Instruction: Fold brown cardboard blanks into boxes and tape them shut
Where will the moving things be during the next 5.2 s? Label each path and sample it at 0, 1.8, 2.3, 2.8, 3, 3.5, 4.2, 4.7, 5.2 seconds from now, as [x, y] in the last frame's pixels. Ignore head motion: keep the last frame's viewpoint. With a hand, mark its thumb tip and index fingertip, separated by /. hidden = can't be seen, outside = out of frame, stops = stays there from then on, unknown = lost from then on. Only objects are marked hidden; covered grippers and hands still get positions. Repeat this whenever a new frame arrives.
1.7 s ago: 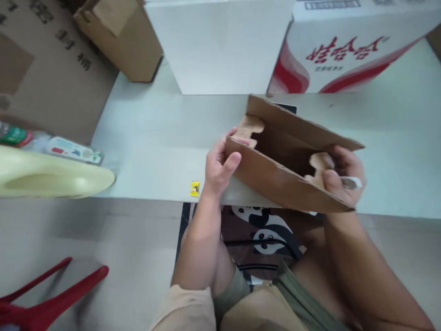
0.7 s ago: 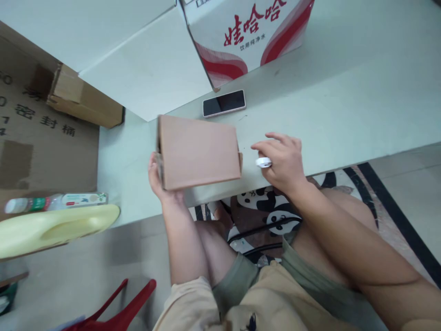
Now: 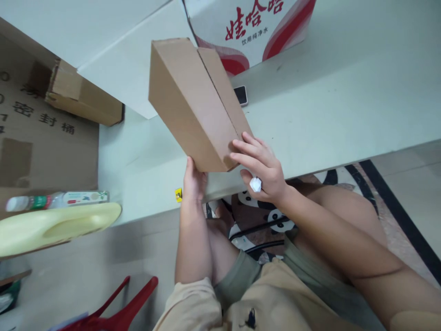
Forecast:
small brown cardboard box: [198, 106] [218, 150] [217, 149] [219, 147] [219, 148] [221, 146] [222, 147] [218, 151] [205, 151]
white utility knife: [256, 185] [287, 185] [268, 196] [269, 195] [266, 194] [275, 199] [277, 133] [283, 134] [291, 128]
left hand: [188, 153]/[202, 147] [228, 180]/[226, 155] [227, 181]/[227, 156] [226, 180]/[227, 156] [227, 180]/[228, 156] [226, 181]/[228, 157] [224, 178]/[225, 158] [219, 182]/[218, 165] [169, 186]/[186, 172]
right hand: [242, 172]/[225, 158] [258, 173]/[252, 170] [252, 180]/[245, 186] [255, 181]/[247, 189] [254, 181]/[246, 188] [258, 182]/[253, 191] [267, 149]/[273, 123] [261, 152]/[270, 129] [252, 153]/[247, 157]

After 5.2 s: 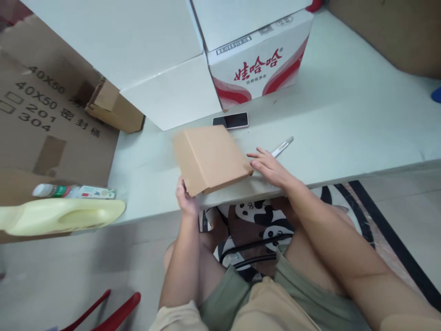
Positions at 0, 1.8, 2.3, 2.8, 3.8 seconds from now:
small brown cardboard box: [210, 159] [212, 193] [229, 217] [219, 150] [412, 40]
right hand: [249, 164]/[245, 168] [254, 151]/[252, 150] [249, 166]/[247, 161] [266, 140]/[252, 142] [370, 96]/[383, 93]

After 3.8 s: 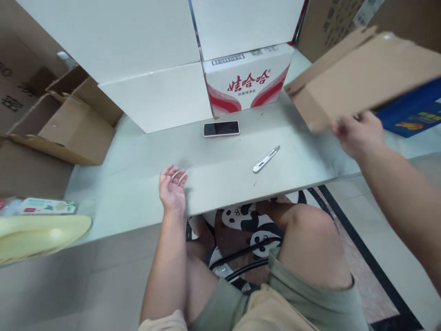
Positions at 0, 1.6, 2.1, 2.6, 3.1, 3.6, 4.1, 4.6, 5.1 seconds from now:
small brown cardboard box: [358, 81] hidden hidden [300, 70] stops
small brown cardboard box: [65, 131] [52, 151] [155, 147] [194, 199] [194, 185] [212, 177] [215, 181] [193, 168] [187, 153]
white utility knife: [266, 159] [54, 153] [174, 140] [208, 153] [251, 170] [254, 168] [262, 170] [274, 160] [241, 179]
left hand: [169, 176]/[171, 168] [96, 213]/[94, 210] [104, 206]/[107, 203] [152, 190]/[167, 175] [145, 196]/[154, 184] [167, 199]/[159, 197] [173, 182]/[176, 175] [144, 184]/[148, 178] [157, 180]/[173, 177]
right hand: [338, 117]/[347, 115] [55, 152]/[58, 140] [174, 143]/[161, 130] unknown

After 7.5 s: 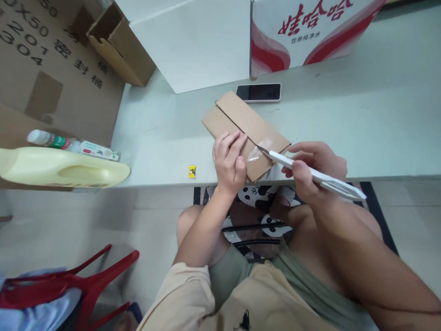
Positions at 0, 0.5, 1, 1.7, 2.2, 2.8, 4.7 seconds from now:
small brown cardboard box: [245, 136] [245, 136] [245, 134] [245, 134] [242, 137] [233, 129] [246, 161]
white utility knife: [311, 173] [295, 185] [298, 188] [354, 193] [294, 148] [297, 144] [297, 144]
left hand: [241, 158]/[248, 136] [241, 161]/[247, 137] [242, 159]/[248, 137] [239, 160]/[244, 136] [230, 159]/[238, 138] [189, 144]/[201, 141] [198, 143]/[206, 143]
right hand: [288, 162]/[284, 159] [279, 179]/[276, 179] [279, 175]/[281, 180] [346, 183]/[338, 177] [278, 168]/[282, 139] [261, 163]/[263, 140] [314, 112]/[295, 126]

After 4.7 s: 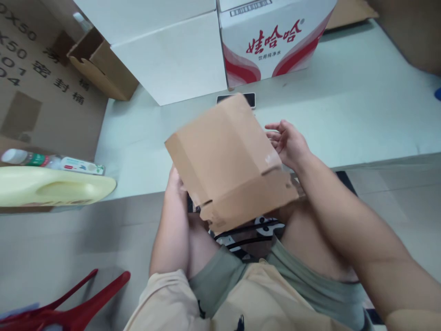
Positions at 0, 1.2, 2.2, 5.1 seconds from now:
small brown cardboard box: [229, 164] outside hidden hidden
small brown cardboard box: [103, 66] [103, 66] [103, 66] [240, 129]
white utility knife: [271, 144] [271, 144] [166, 152] [131, 137]
left hand: [183, 151]/[190, 150] [176, 142]/[181, 143] [156, 147]/[165, 151] [144, 143]/[152, 134]
right hand: [277, 117]/[267, 129] [371, 60]/[368, 58] [179, 159]/[183, 152] [225, 120]/[242, 93]

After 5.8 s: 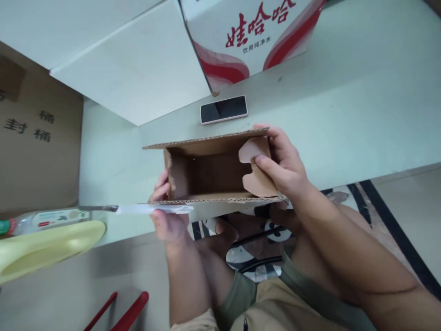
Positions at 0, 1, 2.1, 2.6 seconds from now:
small brown cardboard box: [219, 167] [210, 188] [206, 196] [188, 212]
white utility knife: [141, 209] [152, 185] [192, 190] [208, 184]
left hand: [153, 210]/[167, 186] [176, 188]/[166, 169] [212, 197]/[201, 168] [228, 199]/[214, 170]
right hand: [252, 159]/[249, 130] [251, 180]/[246, 164] [229, 213]/[206, 195] [215, 217]/[199, 200]

